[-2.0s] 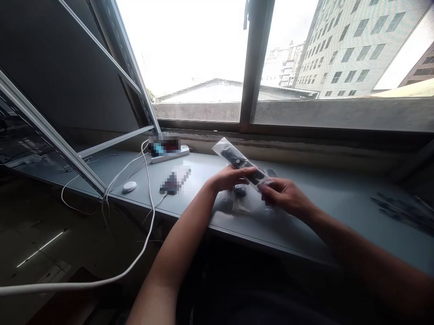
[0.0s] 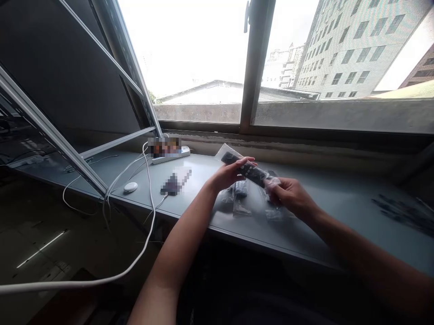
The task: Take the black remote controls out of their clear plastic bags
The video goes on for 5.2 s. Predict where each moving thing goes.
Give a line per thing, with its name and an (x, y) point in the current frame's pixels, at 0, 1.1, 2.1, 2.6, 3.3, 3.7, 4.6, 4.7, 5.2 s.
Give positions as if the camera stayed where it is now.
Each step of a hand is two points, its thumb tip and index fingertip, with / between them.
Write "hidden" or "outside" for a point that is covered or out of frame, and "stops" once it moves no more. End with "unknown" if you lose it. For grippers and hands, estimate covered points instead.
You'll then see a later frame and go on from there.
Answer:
black remote in clear plastic bag: (248, 170) (249, 169) (250, 168) (233, 159) (259, 182) (262, 180) (265, 176) (265, 176) (264, 188)
left hand: (247, 158)/(253, 160) (247, 159)/(252, 160) (249, 161)/(254, 164) (228, 148)/(227, 153) (249, 178)/(255, 173) (247, 158)/(255, 161) (251, 169)/(254, 160) (250, 170)/(253, 153) (248, 164)/(244, 156)
right hand: (262, 181)/(273, 198) (262, 183)/(272, 196) (265, 185)/(272, 198) (271, 173)/(270, 185) (264, 180)/(255, 190) (265, 176)/(259, 181) (270, 175)/(263, 183) (270, 173)/(262, 179) (261, 184)/(258, 179)

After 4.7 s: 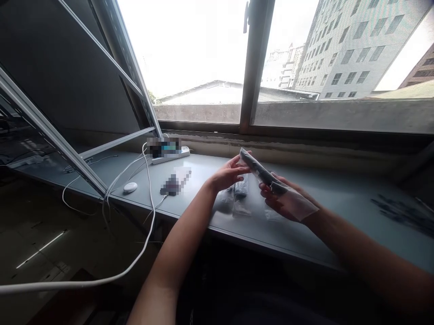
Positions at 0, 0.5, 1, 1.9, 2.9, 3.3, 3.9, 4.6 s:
black remote in clear plastic bag: (264, 176) (264, 188) (262, 192) (255, 190) (254, 188) (254, 188) (254, 188) hidden
left hand: (250, 170)/(253, 153) (248, 164)/(244, 157) (238, 153)/(235, 150) (241, 172)/(238, 167) (235, 171)/(233, 167) (235, 174)/(232, 164) (236, 174)/(226, 157) (244, 163)/(238, 161)
right hand: (270, 174)/(262, 180) (261, 184)/(257, 179) (258, 188)/(256, 183) (249, 205)/(246, 188) (246, 203)/(245, 186) (246, 202)/(245, 185) (247, 193)/(246, 177) (243, 186)/(237, 174)

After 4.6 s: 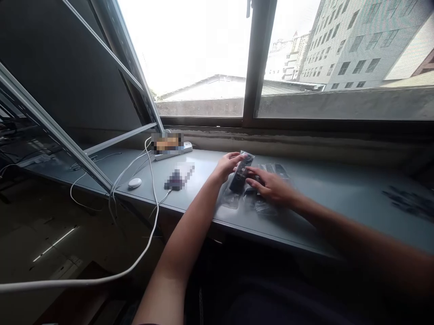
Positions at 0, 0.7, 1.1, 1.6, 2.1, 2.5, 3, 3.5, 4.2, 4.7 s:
black remote control: (240, 174) (256, 172) (259, 175) (264, 182) (262, 179) stops
clear plastic bag: (237, 181) (260, 179) (263, 182) (270, 191) (264, 183) (264, 184) (262, 181) (259, 176) (257, 173) (255, 171)
left hand: (248, 156)/(241, 155) (248, 151)/(243, 152) (252, 150)/(248, 162) (256, 156)/(260, 164) unknown
right hand: (247, 179)/(240, 168) (257, 167)/(253, 164) (256, 175)/(256, 179) (257, 175)/(256, 181) (255, 177)/(256, 183) (255, 177)/(256, 184) (255, 177)/(257, 184) (255, 177)/(257, 185) (256, 177)/(256, 182) (256, 178)/(253, 182)

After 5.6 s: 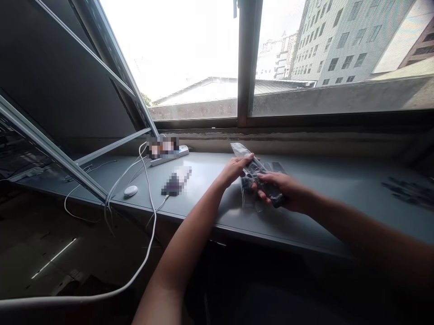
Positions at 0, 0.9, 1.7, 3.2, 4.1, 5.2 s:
black remote control: (265, 182) (269, 185) (272, 187) (279, 178) (280, 177) (271, 185)
clear plastic bag: (254, 170) (253, 168) (251, 165) (235, 153) (239, 154) (232, 161)
left hand: (255, 153)/(260, 163) (254, 152)/(260, 162) (258, 155)/(262, 166) (232, 146)/(239, 144) (215, 145)/(219, 145) (226, 147)/(224, 148)
right hand: (256, 177)/(254, 184) (256, 176)/(256, 184) (256, 175)/(256, 181) (263, 166)/(259, 165) (264, 164)/(260, 162) (253, 188)/(248, 185)

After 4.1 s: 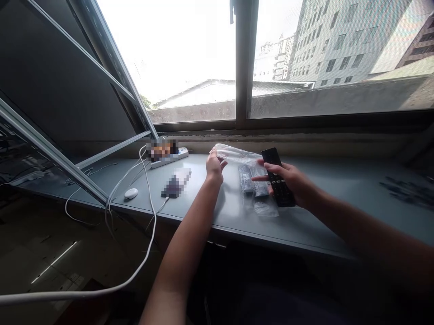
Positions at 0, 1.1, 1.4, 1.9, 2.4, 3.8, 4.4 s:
black remote control: (278, 178) (269, 186) (271, 188) (278, 179) (276, 180) (265, 163) (259, 167)
clear plastic bag: (237, 155) (231, 163) (227, 160) (217, 159) (208, 183) stops
left hand: (214, 147)/(218, 147) (225, 149)/(224, 150) (226, 155)/(229, 151) (220, 155)/(215, 149) (213, 171)/(208, 167) (246, 158)/(253, 155) (246, 162)/(250, 156)
right hand: (262, 166)/(258, 164) (251, 189)/(246, 187) (251, 189)/(247, 187) (272, 153)/(257, 166) (274, 155)/(257, 169) (268, 167)/(261, 166) (266, 168)/(264, 165)

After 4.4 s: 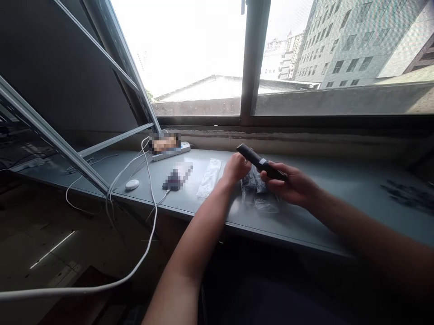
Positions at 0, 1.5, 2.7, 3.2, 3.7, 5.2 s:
black remote control: (262, 163) (266, 167) (265, 166) (268, 169) (267, 178) (298, 180)
left hand: (248, 159)/(253, 153) (253, 161)/(256, 162) unknown
right hand: (269, 165)/(266, 162) (271, 159)/(260, 161) (271, 160)/(261, 163) (266, 164)/(261, 163) (258, 177)/(259, 171) (289, 167)/(298, 164)

